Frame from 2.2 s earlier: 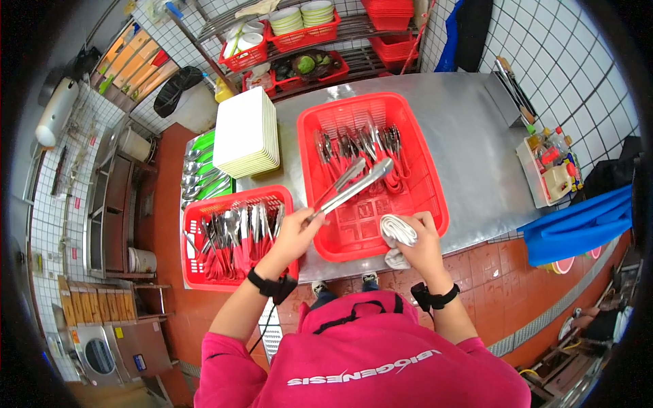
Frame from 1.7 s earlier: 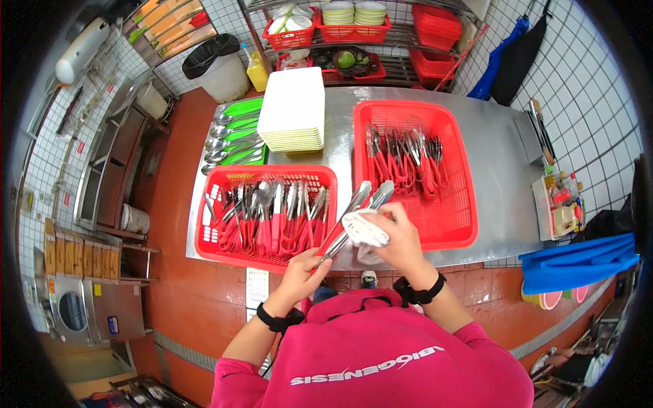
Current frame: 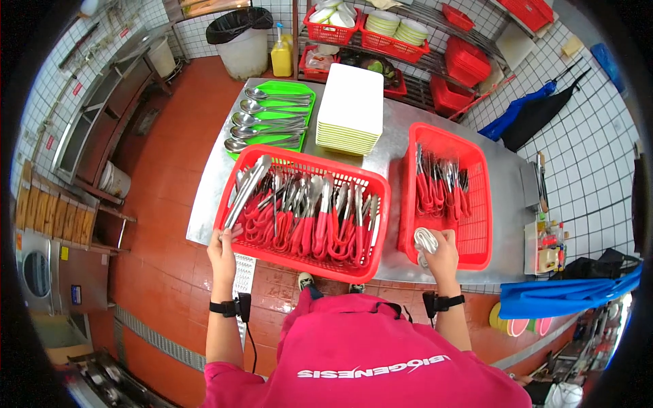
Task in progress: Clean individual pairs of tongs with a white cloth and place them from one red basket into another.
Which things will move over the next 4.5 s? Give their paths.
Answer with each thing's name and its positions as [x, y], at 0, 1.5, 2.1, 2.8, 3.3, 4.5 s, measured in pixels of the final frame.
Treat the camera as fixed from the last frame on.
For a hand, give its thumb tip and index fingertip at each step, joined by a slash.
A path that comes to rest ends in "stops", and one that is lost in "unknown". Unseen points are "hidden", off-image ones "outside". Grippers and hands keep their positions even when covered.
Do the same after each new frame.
red-handled metal tongs: [243, 196] [230, 200] [233, 201] [236, 198] [229, 195] [232, 194]
left hand: [226, 227]/[233, 231] [203, 231]/[215, 234] [215, 232]/[216, 238] [226, 230]/[222, 229] [217, 233]/[214, 236] [239, 240]/[237, 233]

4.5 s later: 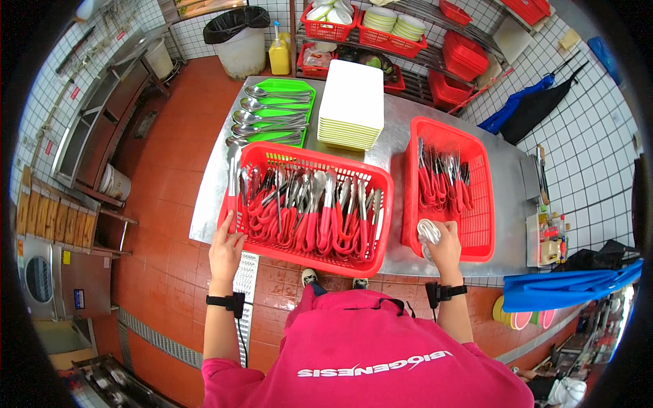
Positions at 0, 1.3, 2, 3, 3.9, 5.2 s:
white cloth: [428, 233] [427, 234] [464, 236] [454, 257] [461, 247] [421, 225]
red-handled metal tongs: [235, 192] [248, 197] stops
red-handled metal tongs: hidden hidden hidden [433, 186] [440, 188] [381, 237]
left hand: [243, 238]/[240, 231] [252, 201]/[248, 201] [284, 191]/[284, 189] [439, 217]/[435, 207] [423, 197]/[413, 200] [343, 258]/[331, 267]
right hand: [426, 238]/[432, 223] [423, 239]/[431, 224] [464, 244]/[471, 225] [449, 263]/[458, 246] [458, 253]/[467, 234] [415, 235]/[419, 217]

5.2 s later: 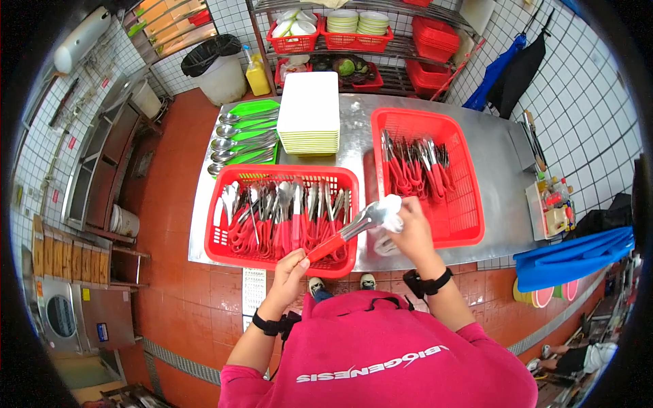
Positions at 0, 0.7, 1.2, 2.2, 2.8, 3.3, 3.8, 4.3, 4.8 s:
white cloth: [391, 216] [411, 231] stops
red-handled metal tongs: [345, 235] [200, 210] [213, 218] [227, 216] stops
left hand: [308, 259]/[300, 270] [194, 245]/[202, 258] [207, 246]/[214, 255] [221, 243]/[218, 243] [228, 243]/[223, 244] [229, 232]/[227, 224] [238, 231]/[234, 222] [242, 235]/[236, 232] [247, 236]/[240, 231]
right hand: [387, 228]/[386, 208] [409, 237]/[414, 219] [405, 235]/[412, 219] stops

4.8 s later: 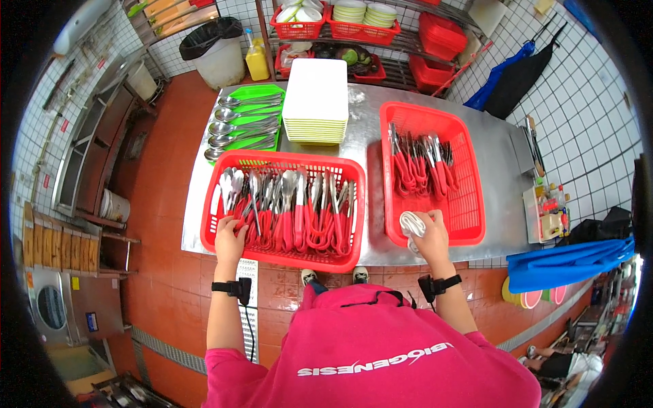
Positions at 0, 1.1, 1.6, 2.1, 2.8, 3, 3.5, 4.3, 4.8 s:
white cloth: [412, 225] [412, 224] [412, 224] [411, 223] [449, 231] [437, 233] [437, 237] [436, 238] [441, 234]
red-handled metal tongs: hidden hidden hidden hidden hidden hidden hidden [451, 171] [424, 183]
left hand: [245, 225]/[238, 220] [248, 234]/[243, 228] [247, 229]/[236, 220] [249, 225]/[234, 219] [287, 211]/[286, 203] [341, 207]/[341, 200] [429, 206]/[431, 197] [454, 188]/[453, 168] [414, 183]/[400, 181]
right hand: [406, 231]/[415, 215] [406, 230]/[415, 213] [406, 230]/[414, 214] [406, 229]/[413, 214] [452, 236]/[454, 218] [436, 238]/[442, 224] [436, 241]/[440, 226] [436, 247]/[437, 227] [438, 241]/[445, 222]

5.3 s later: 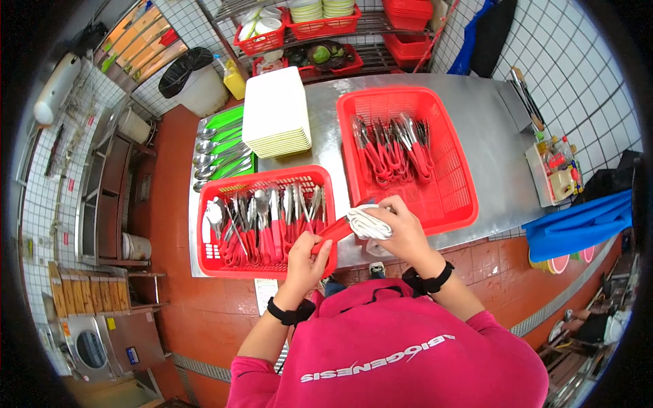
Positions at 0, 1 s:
white cloth: [368, 223] [349, 236]
red-handled metal tongs: [341, 226] [327, 227]
left hand: [328, 241]/[321, 241] [288, 248]/[292, 253]
right hand: [374, 236]/[367, 211] [352, 240]/[346, 220]

